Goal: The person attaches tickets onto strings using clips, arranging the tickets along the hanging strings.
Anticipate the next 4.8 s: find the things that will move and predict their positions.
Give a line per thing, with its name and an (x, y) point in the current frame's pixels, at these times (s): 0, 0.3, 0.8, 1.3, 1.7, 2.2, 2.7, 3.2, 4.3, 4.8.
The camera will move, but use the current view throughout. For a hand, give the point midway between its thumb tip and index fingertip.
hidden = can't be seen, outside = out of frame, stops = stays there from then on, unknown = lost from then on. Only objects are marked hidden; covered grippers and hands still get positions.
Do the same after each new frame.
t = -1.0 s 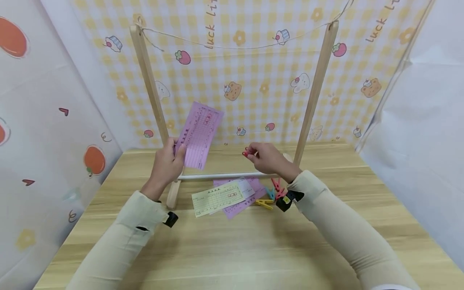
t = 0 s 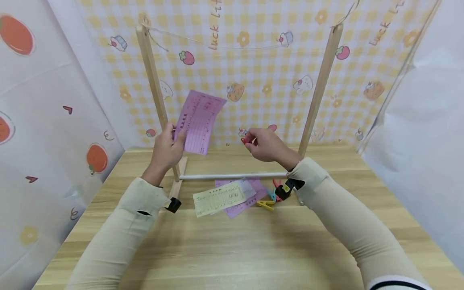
pink paper ticket: (199, 122) (193, 112) (190, 104) (188, 98) (185, 93) (182, 89) (180, 88) (178, 78) (175, 76) (174, 75)
red clothespin: (246, 139) (245, 134) (242, 129) (241, 123) (240, 116) (234, 107) (230, 99) (225, 93) (209, 72) (194, 47)
left hand: (180, 130) (175, 123) (173, 117) (171, 110) (170, 106) (169, 103) (169, 102) (168, 94) (164, 91) (162, 91)
right hand: (244, 146) (243, 141) (241, 133) (239, 125) (237, 115) (231, 107) (227, 98) (221, 92) (203, 61) (187, 27)

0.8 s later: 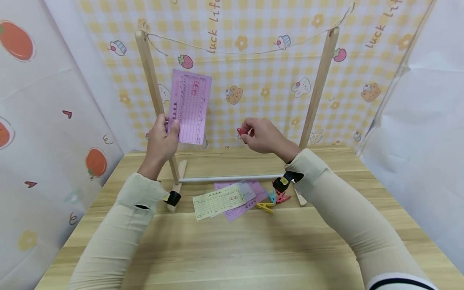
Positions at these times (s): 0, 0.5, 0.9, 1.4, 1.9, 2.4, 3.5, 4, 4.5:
pink paper ticket: (189, 107) (187, 101) (184, 96) (181, 92) (179, 91) (177, 81) (174, 80) stops
red clothespin: (241, 131) (240, 126) (239, 119) (233, 110) (229, 102) (224, 97) (208, 76) (192, 51) (178, 27)
left hand: (172, 120) (171, 113) (169, 109) (169, 106) (168, 105) (168, 97) (163, 95) stops
right hand: (240, 136) (238, 128) (236, 118) (230, 109) (226, 101) (220, 95) (202, 65) (185, 32) (173, 6)

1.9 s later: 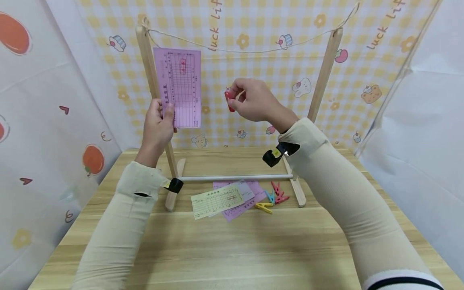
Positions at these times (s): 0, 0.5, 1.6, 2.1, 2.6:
pink paper ticket: (179, 89) (178, 78) (175, 77) stops
red clothespin: (230, 101) (225, 95) (209, 73) (194, 48) (180, 23)
left hand: (168, 103) (168, 95) (163, 92) stops
right hand: (227, 99) (221, 93) (204, 62) (187, 28) (175, 1)

